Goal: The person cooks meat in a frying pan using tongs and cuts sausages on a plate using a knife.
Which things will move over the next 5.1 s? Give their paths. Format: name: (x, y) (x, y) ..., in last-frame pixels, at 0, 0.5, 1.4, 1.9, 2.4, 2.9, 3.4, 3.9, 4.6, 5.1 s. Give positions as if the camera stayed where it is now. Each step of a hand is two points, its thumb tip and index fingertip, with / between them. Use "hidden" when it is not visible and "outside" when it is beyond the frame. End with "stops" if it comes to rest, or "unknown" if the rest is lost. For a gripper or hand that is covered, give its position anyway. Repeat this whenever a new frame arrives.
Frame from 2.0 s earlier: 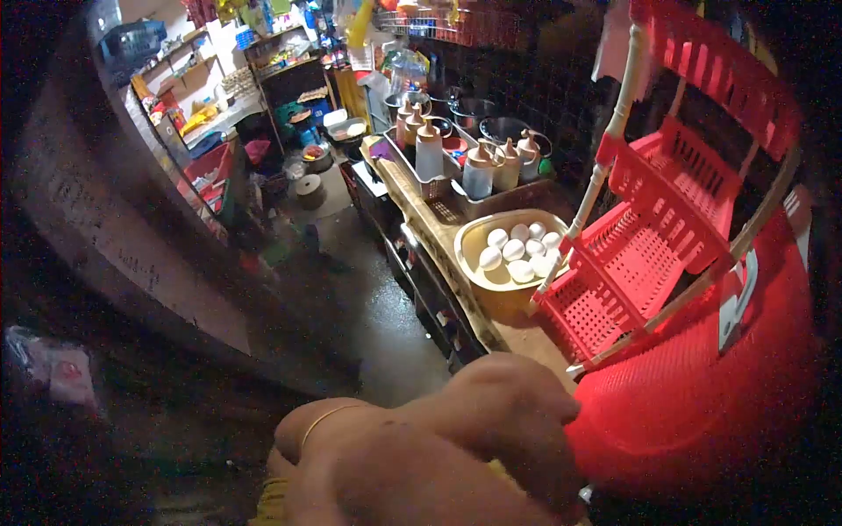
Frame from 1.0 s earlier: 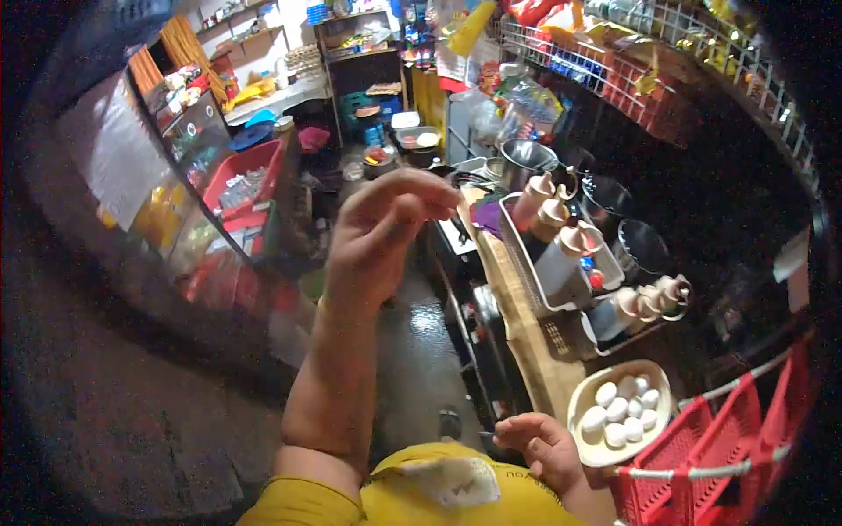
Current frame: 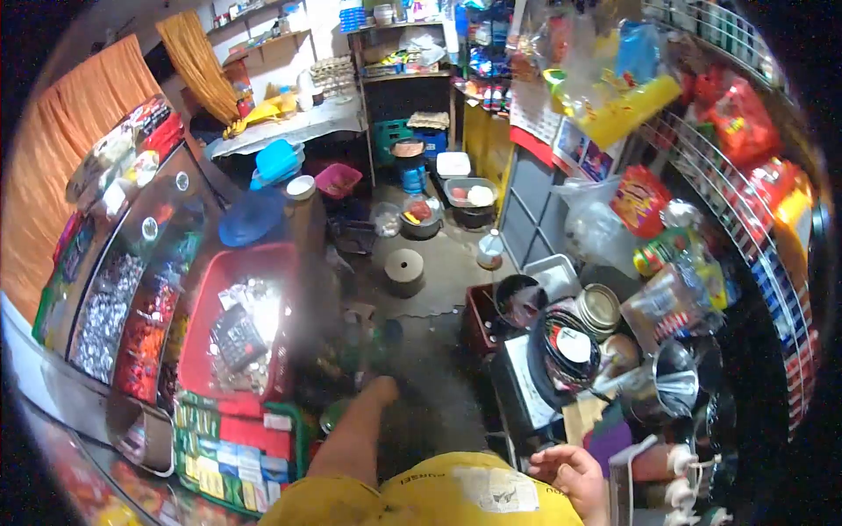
metal tongs with red handle: hidden hidden (342, 186) (342, 186) (342, 186) (342, 186) (342, 186) (343, 181) (378, 159) (402, 141)
left hand: (397, 393)/(390, 389) (389, 329)/(383, 329) (383, 248)/(380, 251) (391, 222)/(389, 228) (388, 238)/(386, 244) (386, 249)/(388, 254) (372, 236)/(378, 238) (344, 190)/(339, 188) (390, 174)/(384, 172) (399, 150)/(393, 152)
right hand: (565, 470)/(549, 454) (515, 263)/(513, 264) (451, 199)/(452, 200) (452, 181)/(453, 181) (417, 209)/(419, 211) (412, 215)/(414, 217) (406, 203)/(407, 203) (404, 208)/(402, 208) (412, 206)/(404, 206) (416, 194)/(409, 193)

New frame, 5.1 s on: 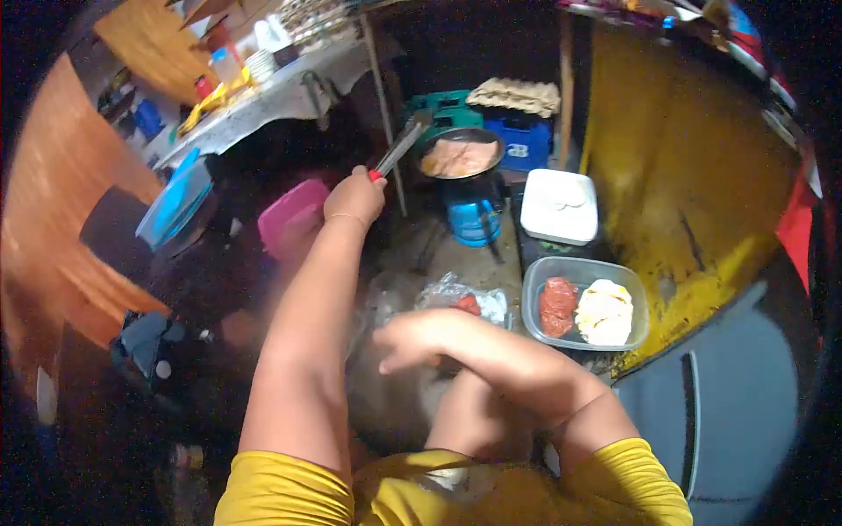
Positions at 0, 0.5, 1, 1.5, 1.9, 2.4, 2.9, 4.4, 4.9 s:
metal tongs with red handle: (395, 150) (403, 180) (434, 159) (439, 150) (429, 153) (422, 145) (429, 152) (427, 162) (425, 152)
left hand: (379, 181)/(364, 184) (381, 199)/(376, 198) (417, 168)/(414, 171) (415, 153)/(413, 159) (412, 162)/(409, 165) (394, 153)/(392, 156) (405, 144)/(402, 146) (399, 160)/(394, 164) (403, 141)/(399, 144)
right hand: (385, 375)/(378, 350) (385, 393)/(381, 372) (430, 390)/(427, 371) (432, 377)/(429, 358) (436, 374)/(435, 357) (438, 371)/(436, 357) (437, 369)/(431, 347) (438, 366)/(441, 352) (441, 366)/(442, 351)

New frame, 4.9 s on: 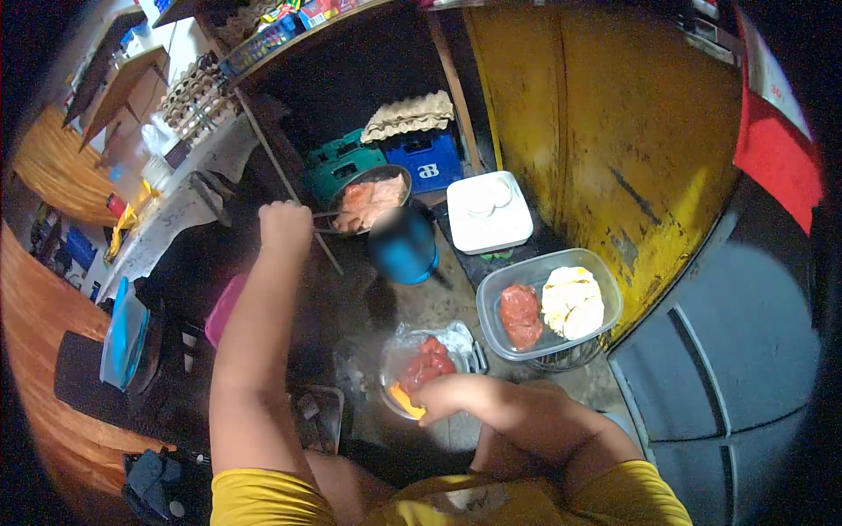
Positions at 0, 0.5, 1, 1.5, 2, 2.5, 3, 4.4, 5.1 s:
metal tongs with red handle: (326, 221) (340, 227) (350, 230) (333, 216) (341, 232) (348, 214) (362, 217) (357, 209) (364, 208)
left hand: (300, 219)/(298, 223) (310, 243)/(309, 240) (318, 248)/(317, 245) (310, 242)/(298, 245) (310, 256)/(295, 256) (317, 229)/(315, 232) (329, 223)/(327, 228) (339, 227)/(328, 232) (344, 224)/(333, 229)

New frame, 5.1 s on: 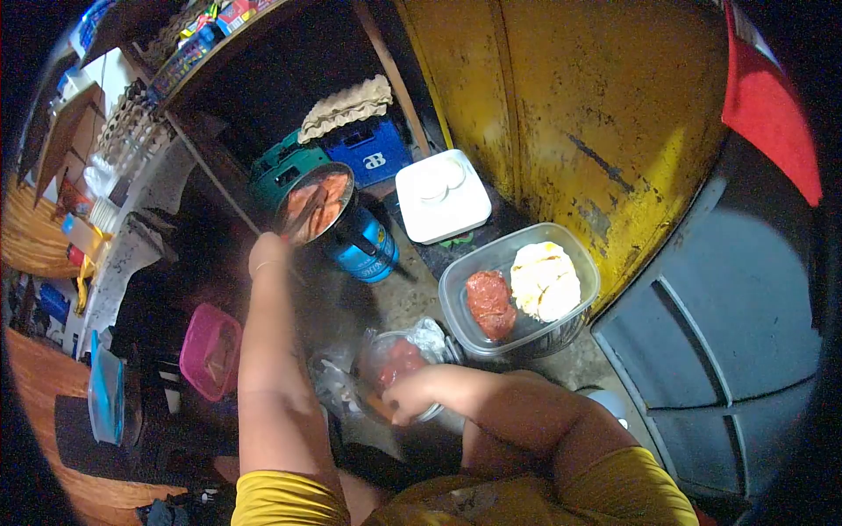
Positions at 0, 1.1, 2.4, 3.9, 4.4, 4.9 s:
metal tongs with red handle: (304, 217) (266, 259) (294, 245) (269, 285) (216, 376) (223, 366)
left hand: (285, 239)/(276, 246) (257, 301)/(252, 302) (254, 274)/(258, 277) (260, 346)/(256, 341) (234, 405)/(224, 405) (229, 386)/(213, 383)
right hand: (400, 426)/(392, 409) (392, 435)/(390, 416) (394, 438)/(390, 418) (391, 438)/(391, 417) (400, 448)/(400, 426) (412, 435)/(414, 419)

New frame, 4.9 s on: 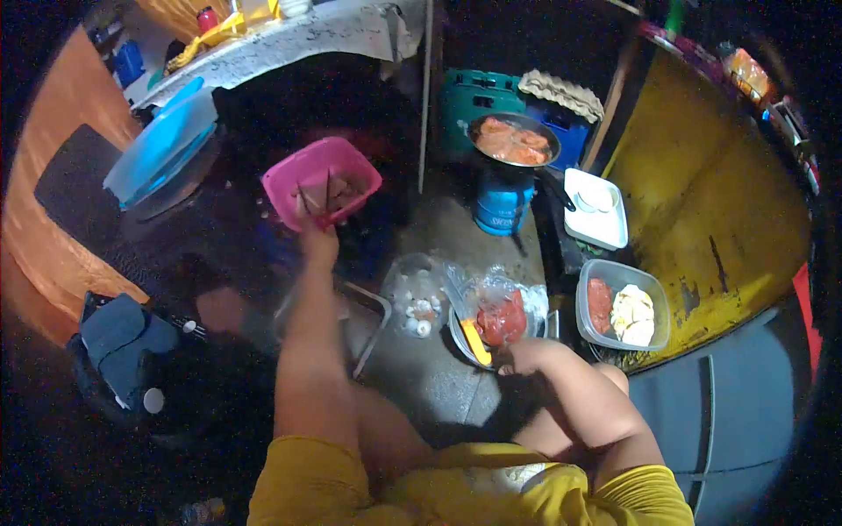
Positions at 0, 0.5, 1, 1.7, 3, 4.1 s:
clear plastic bag of eggshells: (417, 300) (417, 300) (417, 300) (415, 288) (420, 343) (421, 366)
clear plastic sausage wrapper: (495, 297) (492, 299) (495, 294) (493, 288) (484, 291) (460, 311)
left hand: (329, 226)/(310, 213) (432, 275)/(430, 276) (489, 328)/(477, 306) (414, 322)/(409, 318) (398, 348)/(393, 344) (403, 335)/(402, 322)
right hand: (500, 374)/(503, 362) (501, 325)/(503, 321) (515, 317)/(515, 291) (489, 320)/(489, 300) (504, 281)/(503, 281) (498, 292)/(479, 294)

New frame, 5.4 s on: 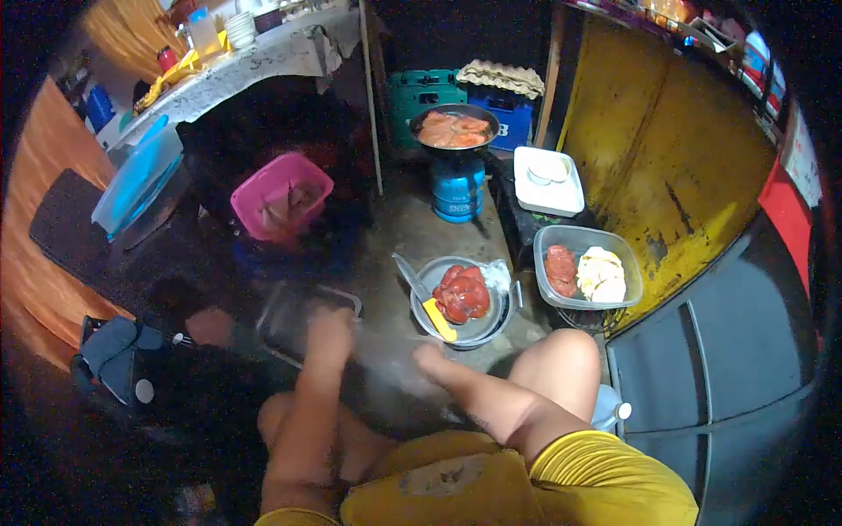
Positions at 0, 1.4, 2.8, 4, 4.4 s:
knife with yellow handle: (426, 299) (426, 299) (426, 299) (423, 296) (378, 275)
clear plastic bag of eggshells: (392, 368) (425, 362) (417, 365) (407, 369) (413, 381)
clear plastic sausage wrapper: hidden (491, 261) (463, 274) hidden hidden
left hand: (345, 322)/(347, 315) (387, 298)/(385, 294) (386, 298)/(385, 287) (379, 309)/(371, 289) (394, 281)/(383, 279)
right hand: (415, 364)/(422, 362) (504, 231)/(503, 239) (465, 261)/(461, 254) (435, 324)/(445, 311) (399, 317)/(402, 303)

